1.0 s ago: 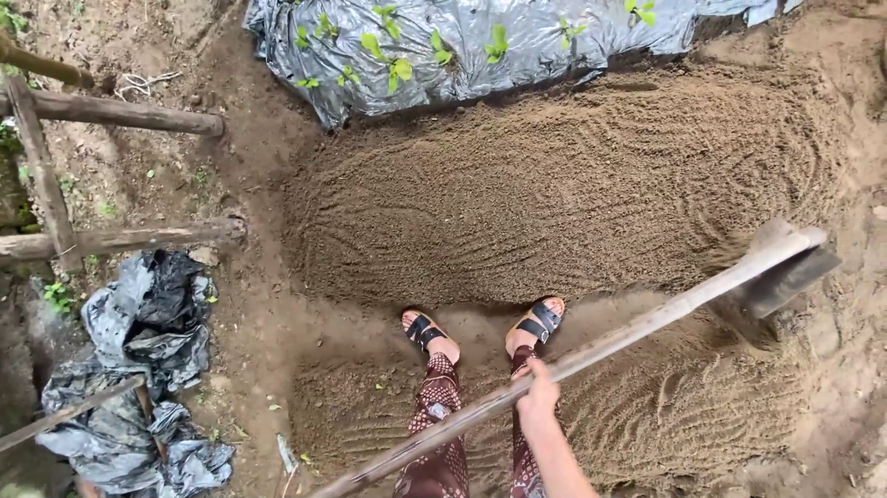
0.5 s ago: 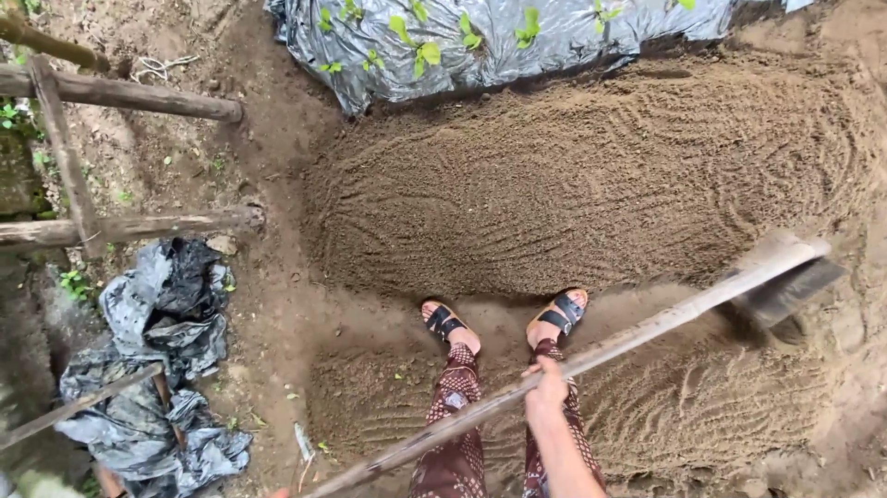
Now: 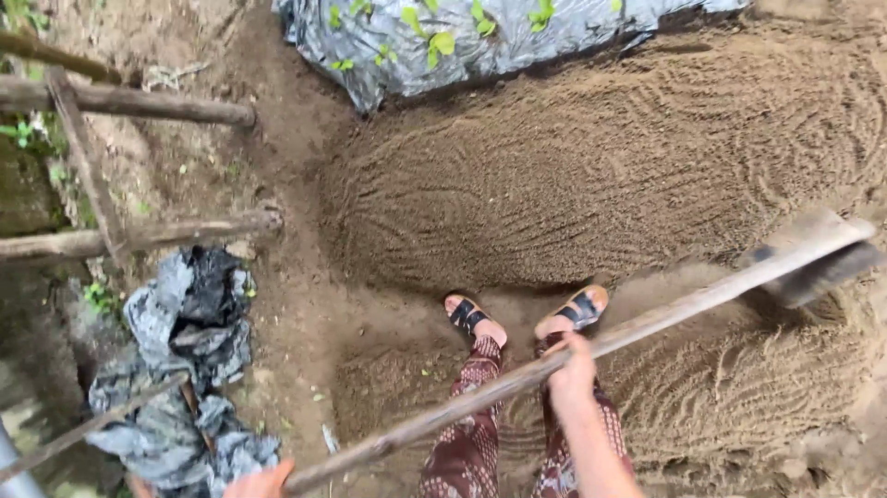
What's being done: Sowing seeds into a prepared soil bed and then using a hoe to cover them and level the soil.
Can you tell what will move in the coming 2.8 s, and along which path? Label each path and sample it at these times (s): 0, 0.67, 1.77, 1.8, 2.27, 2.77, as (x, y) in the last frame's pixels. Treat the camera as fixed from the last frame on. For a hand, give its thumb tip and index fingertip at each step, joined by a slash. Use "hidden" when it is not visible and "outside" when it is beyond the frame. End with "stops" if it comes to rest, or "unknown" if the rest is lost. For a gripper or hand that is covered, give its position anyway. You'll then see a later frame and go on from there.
long wooden-handled hoe: (596, 346) (528, 285) (556, 296) (565, 295) (567, 302) (465, 302)
left hand: (302, 493)/(292, 479) (259, 312)/(257, 306) (137, 326)/(113, 325) (137, 326)/(113, 325) (190, 375)/(188, 373) (23, 361)/(4, 355)
right hand: (569, 335)/(562, 345) (687, 252)/(658, 261) (616, 269)/(611, 279) (621, 272)/(621, 282) (615, 278)/(613, 286) (526, 280)/(524, 291)

